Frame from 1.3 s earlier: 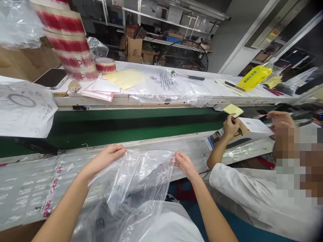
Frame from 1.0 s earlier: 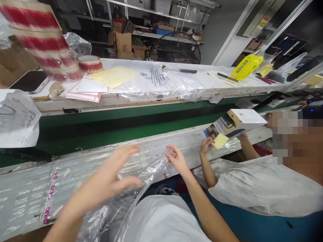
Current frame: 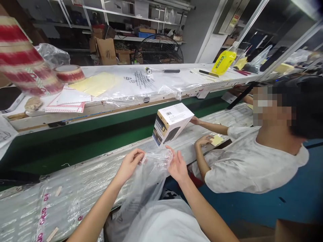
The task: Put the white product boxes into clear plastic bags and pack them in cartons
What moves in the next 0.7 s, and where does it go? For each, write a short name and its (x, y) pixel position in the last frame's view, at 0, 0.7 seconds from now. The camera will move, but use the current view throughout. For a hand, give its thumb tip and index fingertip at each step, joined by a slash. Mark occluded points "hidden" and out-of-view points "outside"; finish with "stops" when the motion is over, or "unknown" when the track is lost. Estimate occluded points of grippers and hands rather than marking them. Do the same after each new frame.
clear plastic bag with caution print: (141, 188) (150, 162)
left hand: (146, 154)/(147, 156) (140, 130)/(142, 129)

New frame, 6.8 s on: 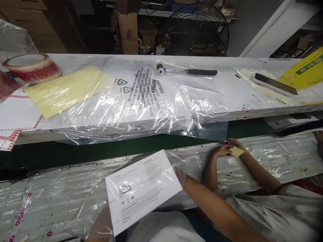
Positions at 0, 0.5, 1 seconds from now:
clear plastic bag with caution print: (146, 192) (131, 207) (80, 218)
white product box: (143, 190) (129, 208) (83, 220)
right hand: (228, 133)/(226, 137) (188, 138)/(181, 136) unknown

